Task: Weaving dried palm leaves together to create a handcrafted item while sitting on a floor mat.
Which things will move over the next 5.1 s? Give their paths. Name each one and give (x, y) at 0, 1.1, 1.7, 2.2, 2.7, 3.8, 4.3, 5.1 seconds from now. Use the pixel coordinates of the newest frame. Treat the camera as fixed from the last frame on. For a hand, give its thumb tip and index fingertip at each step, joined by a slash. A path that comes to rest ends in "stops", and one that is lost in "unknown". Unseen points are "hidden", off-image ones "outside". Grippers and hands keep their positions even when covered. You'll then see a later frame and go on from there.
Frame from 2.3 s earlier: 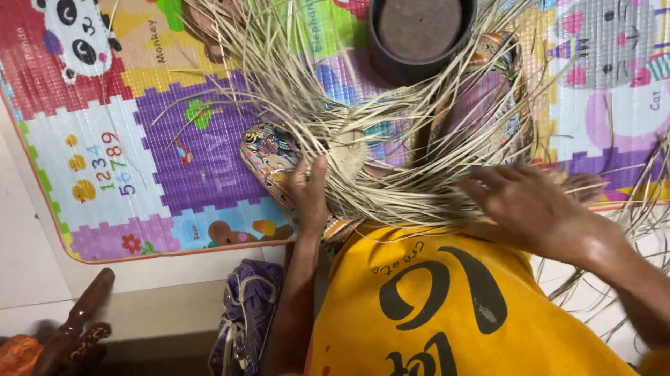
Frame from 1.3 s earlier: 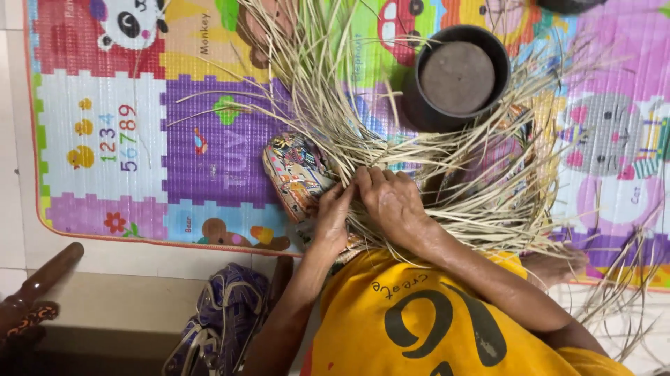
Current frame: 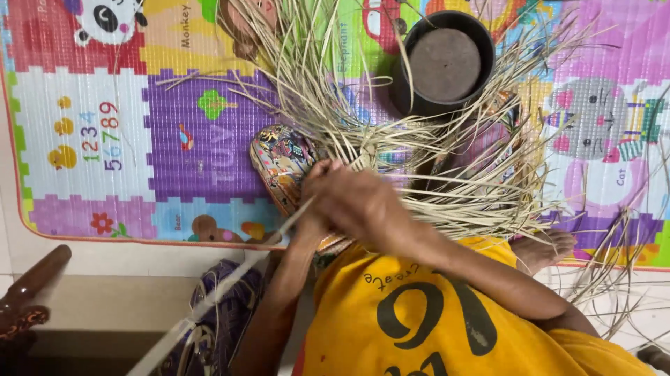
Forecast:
palm leaf weaving with long loose strands: (358, 162) (347, 174) (354, 169) (356, 175) (352, 170) (361, 175) (356, 173) (358, 190)
left hand: (341, 163)/(341, 166) (329, 174)/(328, 179) (339, 185)/(338, 185) (335, 182)/(333, 180) (326, 176)/(327, 179) (346, 185)/(349, 190) (347, 184)/(354, 183) (354, 185)/(357, 186)
right hand: (321, 210)/(315, 195) (358, 179)/(360, 179) (352, 194)/(370, 204) (374, 223)/(372, 226) (372, 220)/(380, 234) (412, 203)/(408, 186) (355, 175)/(355, 168) (367, 201)/(368, 195)

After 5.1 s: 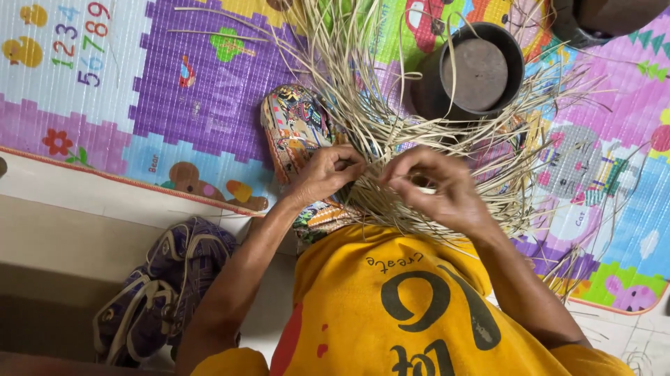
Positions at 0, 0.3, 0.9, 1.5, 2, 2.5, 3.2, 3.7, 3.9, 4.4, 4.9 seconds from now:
palm leaf weaving with long loose strands: (374, 175) (377, 170) (381, 174) (381, 169) (377, 173) (390, 261) (375, 157) (382, 156) stops
left hand: (365, 170)/(367, 172) (368, 172)/(368, 174) (368, 173)/(366, 176) (373, 178)/(367, 179) (368, 166)/(363, 177) (390, 244)/(387, 241) (364, 160)/(365, 158) (374, 161)/(370, 159) (374, 153)/(374, 164) (374, 164)/(369, 176) (374, 163)/(366, 166)
right hand: (389, 186)/(392, 180) (381, 188)/(380, 184) (389, 141)/(399, 143) (371, 151)/(372, 147) (389, 186)/(388, 174) (403, 253)/(402, 255) (382, 160)/(389, 148) (378, 174)/(385, 169) (389, 176)/(396, 169) (390, 193)/(395, 190) (426, 127)/(431, 129)

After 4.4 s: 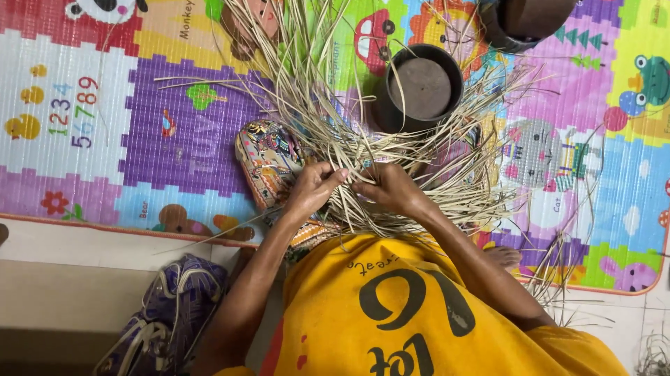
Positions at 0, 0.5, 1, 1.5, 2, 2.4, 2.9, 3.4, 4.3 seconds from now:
left hand: (341, 171)/(340, 183) (342, 171)/(335, 175) (345, 171)/(338, 180) (342, 172)/(329, 193) (344, 180)/(341, 180) (341, 172)/(339, 169) (341, 175)/(341, 171) (338, 166)/(336, 181) (348, 169)/(345, 168)
right hand: (359, 195)/(363, 192) (372, 128)/(378, 130) (349, 184)/(352, 177) (359, 200)/(360, 197) (356, 154)/(358, 159) (358, 173)/(358, 163) (349, 164)/(351, 160) (363, 193)/(364, 184) (385, 158)/(390, 158)

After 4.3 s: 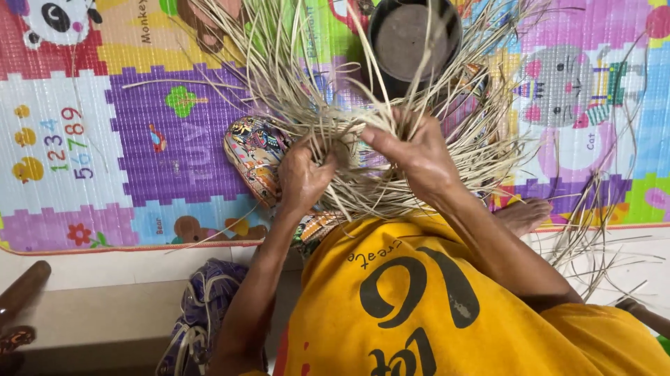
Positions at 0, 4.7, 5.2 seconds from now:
palm leaf weaving with long loose strands: (339, 146) (344, 138) (345, 133)

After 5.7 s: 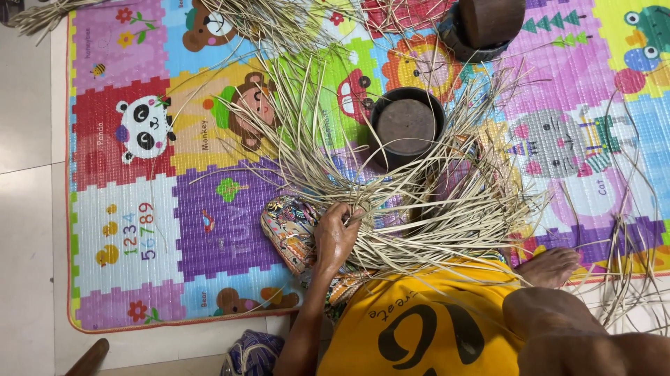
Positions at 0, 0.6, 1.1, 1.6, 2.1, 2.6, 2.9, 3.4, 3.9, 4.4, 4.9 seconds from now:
palm leaf weaving with long loose strands: (359, 205) (358, 211) (359, 220) (346, 226) (343, 224) (341, 224) (341, 231) (345, 226) (347, 226) (346, 229) (341, 234)
left hand: (358, 210)/(350, 221) (352, 214)/(346, 208) (348, 215)/(347, 211) (220, 196)/(227, 206) (320, 228)/(321, 228) (325, 224)/(321, 221) (332, 231)/(336, 224) (332, 230)/(330, 215) (331, 237)/(330, 227) (335, 226)/(339, 231) (341, 227)/(336, 222)
right hand: (502, 303)/(464, 306) (349, 261)/(362, 226) (347, 265)/(368, 255) (338, 259)/(361, 251) (336, 261)/(358, 251) (338, 256)/(360, 239) (331, 231)/(331, 216) (359, 271)/(361, 268) (530, 212)/(539, 187) (349, 250)/(343, 235) (349, 233)/(342, 223)

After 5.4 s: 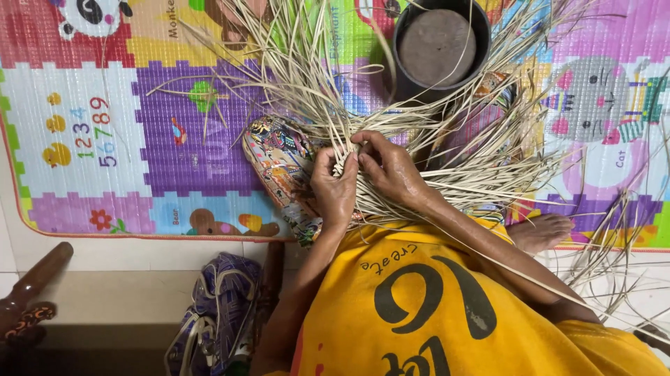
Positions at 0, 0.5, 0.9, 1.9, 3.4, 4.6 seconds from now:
left hand: (356, 155)/(348, 153) (359, 158)/(345, 144) (364, 150)/(353, 133) (125, 195)/(113, 183) (346, 168)/(348, 163) (349, 161)/(346, 162)
right hand: (362, 159)/(352, 138) (363, 160)/(348, 145) (362, 142)/(367, 146) (351, 176)/(349, 178) (346, 166)/(342, 157) (356, 166)/(359, 163)

